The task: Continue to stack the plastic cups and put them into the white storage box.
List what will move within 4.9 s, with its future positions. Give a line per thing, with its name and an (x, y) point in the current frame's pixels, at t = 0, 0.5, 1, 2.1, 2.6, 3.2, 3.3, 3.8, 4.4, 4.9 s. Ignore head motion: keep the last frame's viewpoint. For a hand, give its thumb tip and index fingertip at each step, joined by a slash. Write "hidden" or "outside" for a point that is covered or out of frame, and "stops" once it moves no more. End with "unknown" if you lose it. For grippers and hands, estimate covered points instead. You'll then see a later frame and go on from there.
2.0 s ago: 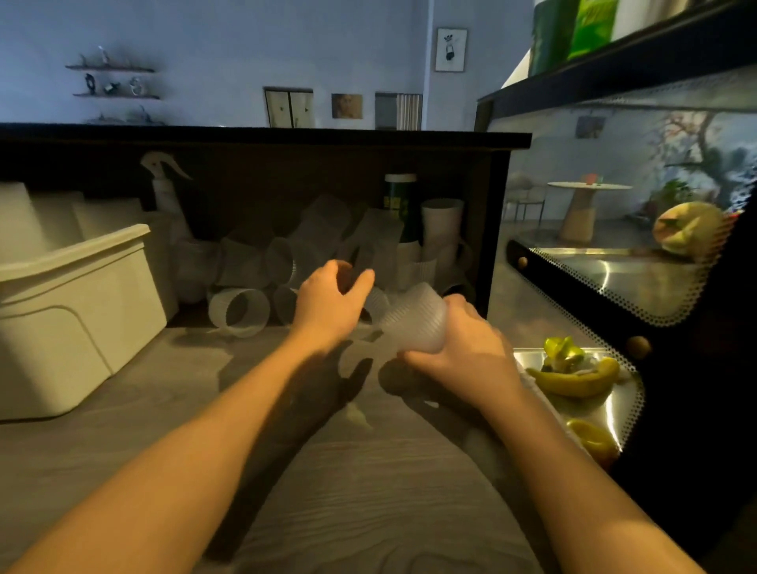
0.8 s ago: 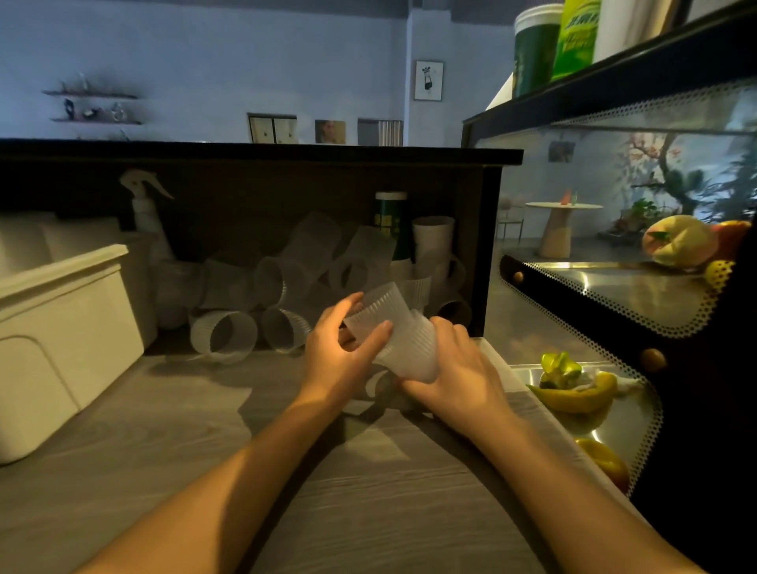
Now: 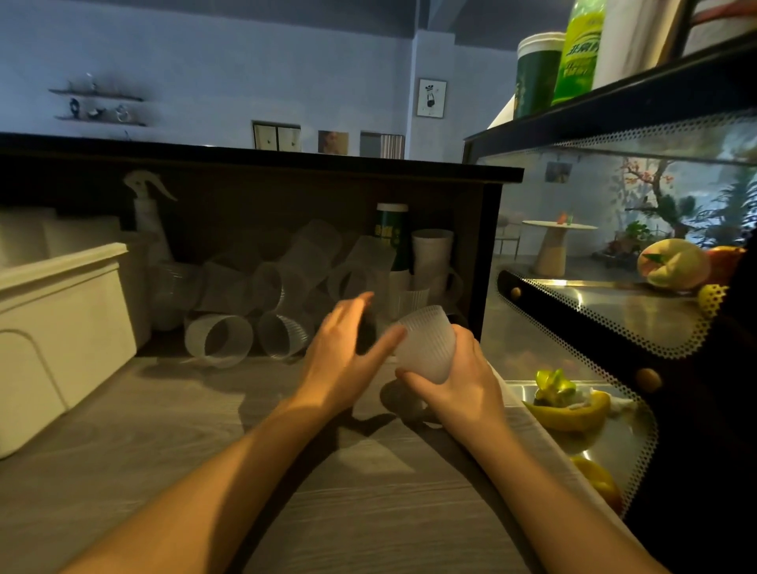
stack of ribbed translucent plastic cups: (428, 346) (441, 344) (432, 347) (393, 365) (416, 348) (415, 352) (416, 353) (404, 359) (369, 390) (368, 396)
ribbed translucent plastic cup: (362, 269) (362, 269) (353, 293) (363, 330) hidden hidden hidden hidden hidden hidden
ribbed translucent plastic cup: hidden hidden hidden hidden (334, 351) (329, 352) (324, 345) (319, 333) (315, 378) (328, 386)
left hand: (400, 322)/(375, 290) (371, 297)/(346, 275) (371, 298)/(334, 279) (373, 326)/(344, 299) (367, 332)/(349, 302) (348, 355)/(304, 334) (342, 351)/(305, 329) (334, 352)/(303, 294) (340, 366)/(326, 305) (347, 364)/(343, 298)
right hand: (398, 370)/(442, 326) (413, 363)/(459, 329) (406, 368)/(449, 330) (359, 395)/(401, 335) (386, 377)/(431, 333) (389, 376)/(433, 347) (390, 377)/(433, 346) (384, 395)/(426, 328) (356, 433)/(368, 344) (350, 440)/(359, 350)

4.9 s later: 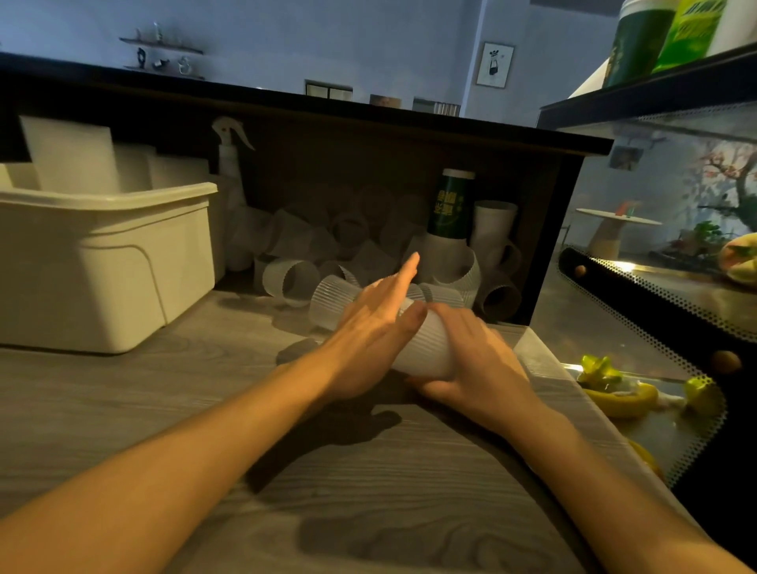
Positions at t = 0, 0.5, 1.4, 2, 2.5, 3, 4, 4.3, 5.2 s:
stack of ribbed translucent plastic cups: (428, 344) (450, 318) (433, 338) (453, 311) (488, 310) (482, 318) (503, 296) (526, 298) (481, 316)
ribbed translucent plastic cup: (335, 303) (341, 307) (378, 322) hidden hidden hidden hidden hidden hidden
ribbed translucent plastic cup: hidden hidden hidden hidden (409, 305) (369, 272) hidden hidden hidden
ribbed translucent plastic cup: (441, 299) (441, 299) (441, 299) (441, 299) (441, 299) (441, 299) (441, 299) (450, 310) (413, 265)
left hand: (428, 304)/(418, 249) (343, 328)/(342, 266) (396, 304)/(376, 290) (394, 291)/(380, 262) (428, 319)/(405, 267) (380, 259)/(343, 239) (453, 295)/(427, 267) (456, 324)/(424, 260) (383, 230)/(404, 253)
right hand: (408, 381)/(423, 302) (435, 360)/(468, 294) (421, 382)/(440, 304) (438, 355)/(471, 279) (464, 336)/(510, 298) (459, 346)/(501, 303) (474, 323)/(524, 287) (497, 317)/(550, 293) (459, 348)/(499, 300)

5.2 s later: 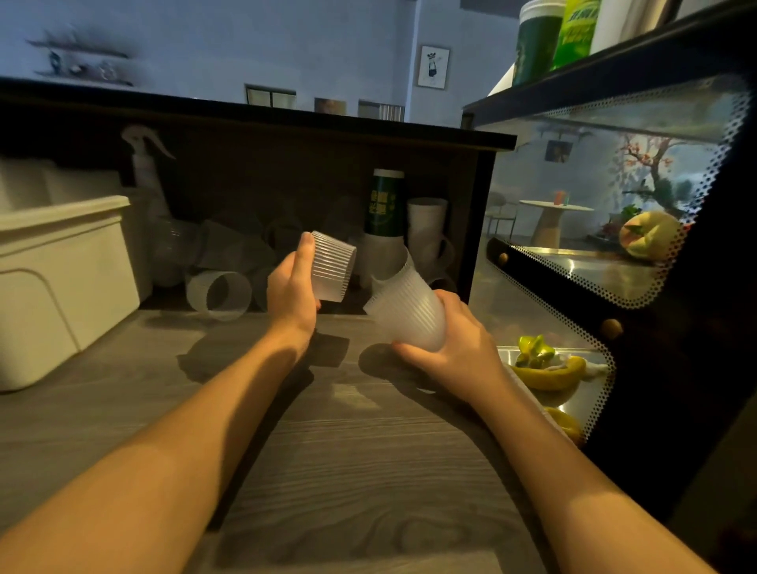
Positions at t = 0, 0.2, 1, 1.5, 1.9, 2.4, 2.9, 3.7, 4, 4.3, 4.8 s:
stack of ribbed translucent plastic cups: (410, 310) (403, 314) (406, 314) (463, 292) (461, 292) (455, 294) (433, 299) (468, 290) (466, 289) (465, 292) (444, 299)
ribbed translucent plastic cup: (330, 266) (357, 276) hidden hidden hidden hidden hidden hidden hidden hidden hidden
ribbed translucent plastic cup: (389, 265) (389, 265) (389, 265) (389, 265) (395, 269) (384, 249) (407, 254) hidden hidden hidden hidden
ribbed translucent plastic cup: hidden hidden hidden (402, 295) (402, 295) (402, 295) (402, 295) (402, 295) (407, 289) (401, 287) (402, 243)
left hand: (306, 234)/(330, 255) (344, 251)/(351, 257) (382, 266)/(397, 262) (395, 286)/(357, 260) (412, 278)/(368, 268) (395, 253)/(352, 241) (410, 252)/(400, 237) (404, 295)/(361, 270) (412, 292)/(369, 274) (402, 284)/(365, 275) (380, 237)/(358, 225)
right hand: (391, 344)/(426, 293) (386, 348)/(416, 291) (386, 352)/(412, 295) (441, 313)/(488, 289) (440, 311)/(485, 288) (434, 315)/(478, 289) (414, 326)/(452, 288) (445, 308)/(494, 289) (445, 308)/(494, 286) (443, 311)/(492, 287) (431, 324)/(469, 288)

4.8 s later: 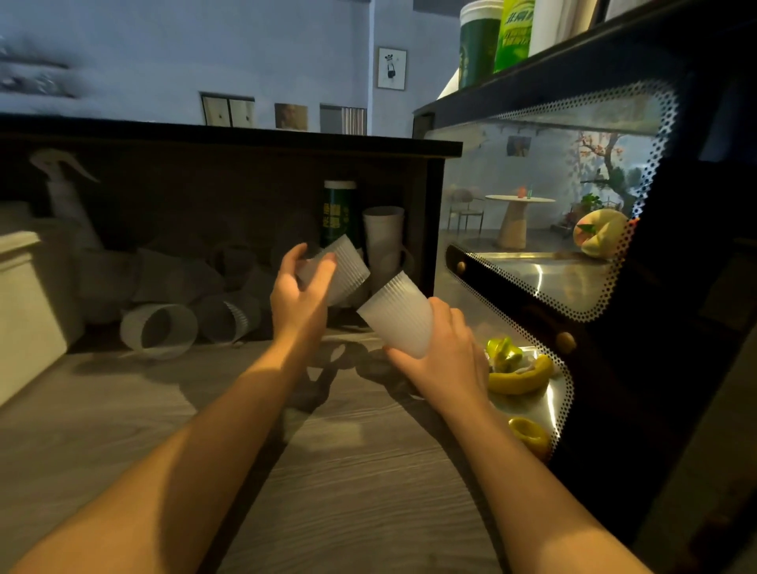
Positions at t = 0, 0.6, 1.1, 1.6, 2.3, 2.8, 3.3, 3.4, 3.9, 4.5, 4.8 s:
stack of ribbed translucent plastic cups: (400, 316) (387, 318) (413, 300) (445, 297) (444, 301) (444, 301) (396, 311) (384, 312) (415, 300) (442, 300) (444, 301)
ribbed translucent plastic cup: (335, 271) (351, 275) hidden hidden hidden hidden hidden hidden hidden hidden hidden
ribbed translucent plastic cup: hidden hidden hidden (390, 302) (390, 300) (384, 304) (320, 258) (329, 257) hidden hidden hidden
left hand: (326, 256)/(304, 244) (354, 266)/(335, 241) (371, 281)/(366, 259) (359, 289)/(339, 271) (401, 286)/(365, 282) (393, 292)/(386, 296) (330, 259)/(317, 254) (340, 260)/(332, 253) (337, 255)/(350, 268) (386, 290)/(378, 256) (385, 293)/(379, 248)
right hand: (387, 345)/(425, 302) (371, 349)/(413, 297) (390, 331)/(437, 299) (417, 316)/(470, 302) (416, 316)/(468, 301) (417, 314)/(470, 302) (379, 342)/(423, 302) (367, 347)/(410, 301) (394, 329)/(441, 304) (414, 314)/(462, 308) (417, 314)/(465, 305)

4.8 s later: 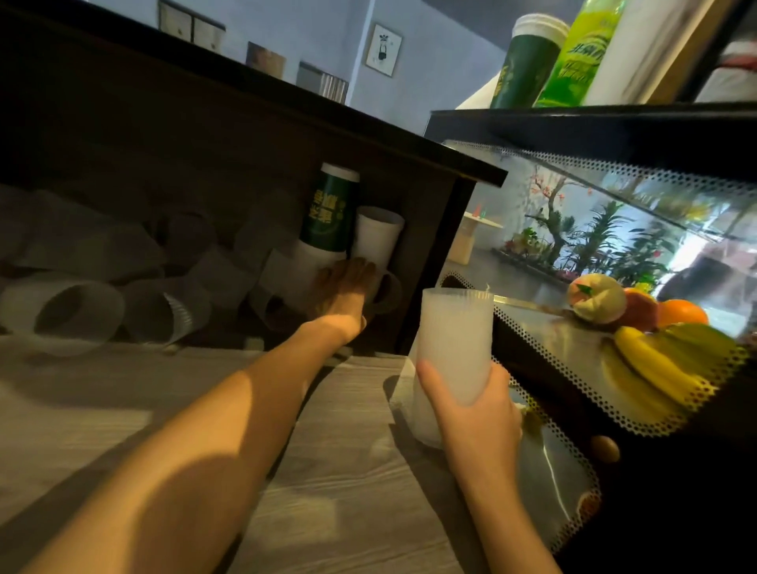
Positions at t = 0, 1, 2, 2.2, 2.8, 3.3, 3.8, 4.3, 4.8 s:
stack of ribbed translucent plastic cups: (454, 353) (395, 352) (424, 342) (458, 342) (452, 350) (457, 351) (390, 358) (362, 364) (368, 368)
ribbed translucent plastic cup: (376, 290) (313, 266) hidden hidden hidden hidden hidden hidden hidden
ribbed translucent plastic cup: hidden hidden hidden (366, 323) (346, 296) (367, 317) (312, 261) (332, 291) hidden
left hand: (366, 311)/(369, 258) (331, 274)/(311, 216) (300, 269)/(300, 261) (330, 304)/(320, 288) (360, 290)/(331, 301) (375, 305)/(342, 308) (314, 266)/(281, 247) (333, 292)/(321, 273) (341, 298)/(343, 304)
right hand: (424, 365)/(472, 359) (372, 396)/(426, 346) (394, 387)/(453, 350) (423, 372)/(481, 358) (419, 370)/(481, 354) (425, 373)/(482, 363) (366, 408)/(424, 356) (327, 425)/(390, 351) (336, 431)/(395, 350)

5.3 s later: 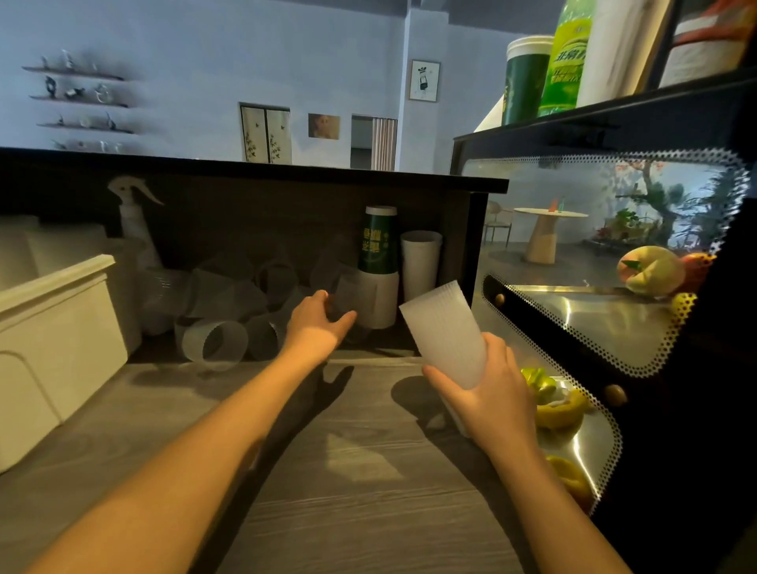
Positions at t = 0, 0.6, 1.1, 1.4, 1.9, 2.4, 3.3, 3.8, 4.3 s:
stack of ribbed translucent plastic cups: (447, 336) (446, 336) (438, 339) (413, 351) (386, 368) (403, 348) (399, 349) (321, 363) (127, 288)
ribbed translucent plastic cup: (351, 293) (360, 292) (347, 276) (350, 299) hidden hidden hidden hidden hidden
ribbed translucent plastic cup: (265, 335) (265, 335) (265, 335) (265, 335) (265, 335) (265, 335) (278, 318) (237, 337) hidden
left hand: (354, 312)/(329, 301) (368, 306)/(354, 313) (350, 277)/(326, 267) (345, 272)/(351, 253) (364, 310)/(370, 281) (296, 328)/(275, 292) (282, 318)/(261, 291) (236, 314)/(243, 284) outside/(69, 237)
right hand: (427, 367)/(475, 336) (426, 366)/(474, 334) (419, 373)/(466, 335) (399, 398)/(436, 334) (375, 420)/(400, 346) (393, 395)/(430, 338) (390, 400)/(426, 337) (324, 427)/(348, 335) (131, 371)/(174, 272)

